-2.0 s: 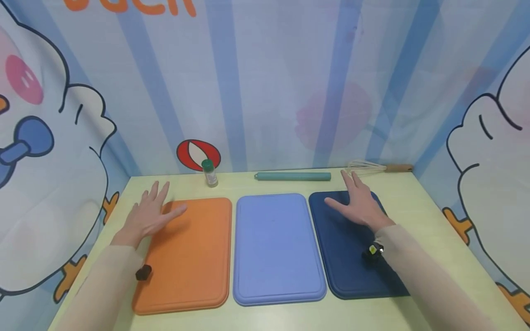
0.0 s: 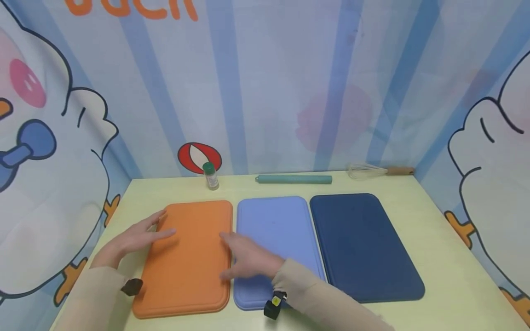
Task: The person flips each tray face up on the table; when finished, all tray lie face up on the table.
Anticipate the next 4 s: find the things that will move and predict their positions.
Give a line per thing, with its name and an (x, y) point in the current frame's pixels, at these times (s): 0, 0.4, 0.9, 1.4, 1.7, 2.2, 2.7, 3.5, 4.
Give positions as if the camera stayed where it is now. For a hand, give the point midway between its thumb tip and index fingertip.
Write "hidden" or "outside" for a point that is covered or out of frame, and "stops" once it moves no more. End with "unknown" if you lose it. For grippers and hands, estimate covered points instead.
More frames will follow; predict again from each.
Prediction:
orange tray: (190, 255) (190, 255) (190, 255) (190, 255) (189, 255) (188, 254) (186, 251) (185, 244) (184, 239)
left hand: (178, 216) (179, 215) (177, 215) (176, 215) (175, 215) (172, 215) (168, 213) (163, 211) (161, 209)

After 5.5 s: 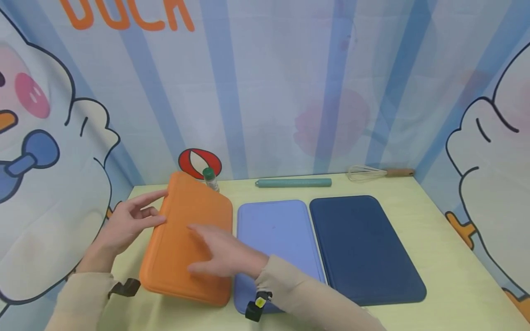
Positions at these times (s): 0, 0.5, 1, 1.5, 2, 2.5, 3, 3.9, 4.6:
orange tray: (191, 239) (195, 237) (198, 236) (201, 235) (205, 234) (207, 234) (209, 234) (201, 236) (196, 235)
left hand: (175, 202) (180, 196) (186, 191) (192, 189) (199, 187) (202, 185) (207, 183) (218, 188) (218, 187)

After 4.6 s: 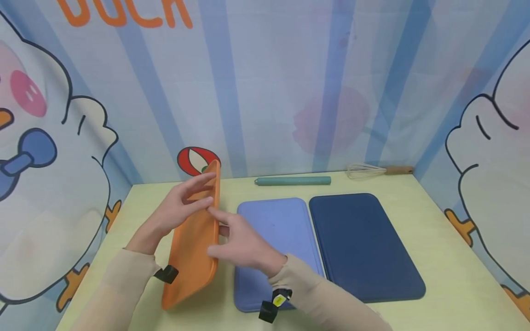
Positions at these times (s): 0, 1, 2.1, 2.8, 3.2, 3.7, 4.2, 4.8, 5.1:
orange tray: (195, 234) (202, 220) (198, 221) (193, 228) (190, 232) (189, 237) (185, 241) (186, 246) (186, 249)
left hand: (217, 185) (183, 208) (170, 218) (164, 219) (161, 223) (160, 226) (159, 230) (160, 236) (161, 240)
right hand: (212, 220) (231, 214) (239, 221) (234, 233) (232, 237) (230, 242) (227, 252) (230, 261) (229, 263)

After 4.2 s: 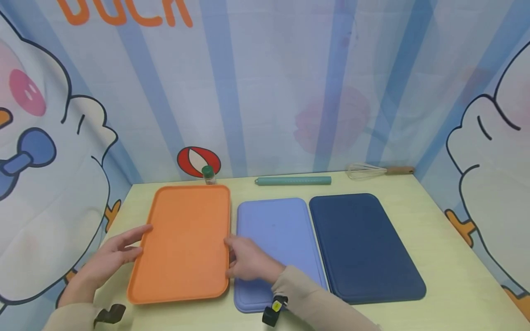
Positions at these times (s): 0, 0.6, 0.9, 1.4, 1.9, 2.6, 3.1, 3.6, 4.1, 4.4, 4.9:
orange tray: (185, 241) (186, 246) (186, 250) (187, 254) stops
left hand: (159, 230) (160, 236) (161, 240) (160, 244) (161, 244) (168, 227) (190, 223) (211, 225) (231, 225) (239, 226) (248, 226)
right hand: (227, 252) (230, 261) (229, 263) (227, 268) (224, 269) (233, 246) (255, 234) (275, 232) (293, 227) (295, 230) (296, 236)

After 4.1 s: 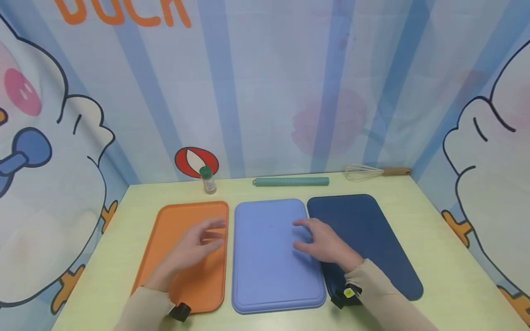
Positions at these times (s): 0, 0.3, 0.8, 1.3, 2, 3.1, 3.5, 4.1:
left hand: (228, 226) (237, 227) (245, 227) (249, 227) (253, 227) (253, 223) (252, 222) (247, 217)
right hand: (291, 228) (293, 231) (294, 236) (294, 238) (295, 243) stops

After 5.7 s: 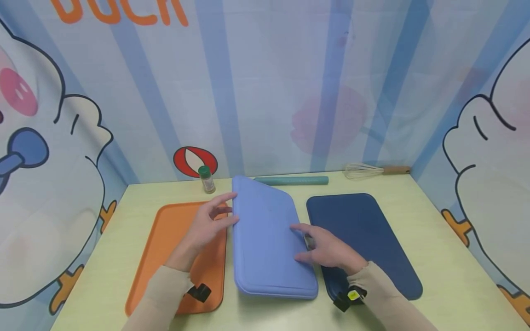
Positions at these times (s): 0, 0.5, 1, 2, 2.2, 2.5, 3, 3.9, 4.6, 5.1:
left hand: (240, 202) (244, 198) (246, 196) (251, 187) (253, 186) (255, 184) (258, 183) (265, 180) (269, 181) (271, 181)
right hand: (290, 235) (279, 224) (267, 220) (256, 216) (254, 217) (251, 219) (251, 219) (255, 219) (262, 219) (267, 218)

